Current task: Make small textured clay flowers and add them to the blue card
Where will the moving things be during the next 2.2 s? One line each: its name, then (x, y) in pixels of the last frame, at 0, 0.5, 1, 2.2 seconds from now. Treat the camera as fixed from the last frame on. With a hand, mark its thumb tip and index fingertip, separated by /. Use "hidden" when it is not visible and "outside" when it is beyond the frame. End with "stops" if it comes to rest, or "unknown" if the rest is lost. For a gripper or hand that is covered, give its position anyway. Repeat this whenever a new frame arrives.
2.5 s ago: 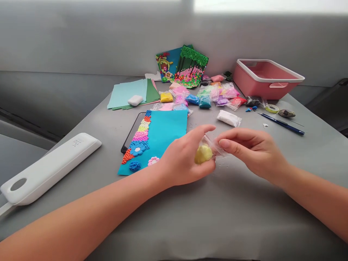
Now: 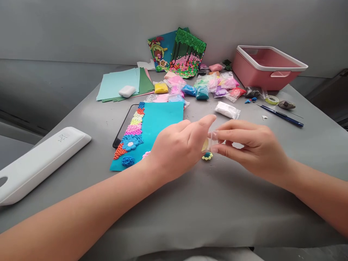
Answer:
small bag of pale yellow clay: (207, 143) (204, 131) (202, 124) (199, 124)
teal clay flower with yellow petals: (207, 155) (207, 155) (207, 155) (205, 147)
left hand: (208, 140)/(214, 121) (210, 136)/(218, 119) (209, 133)/(202, 114) (209, 152)/(206, 145)
right hand: (212, 145)/(208, 144) (214, 139)/(212, 142) (253, 88)/(244, 93) (216, 129)/(218, 127)

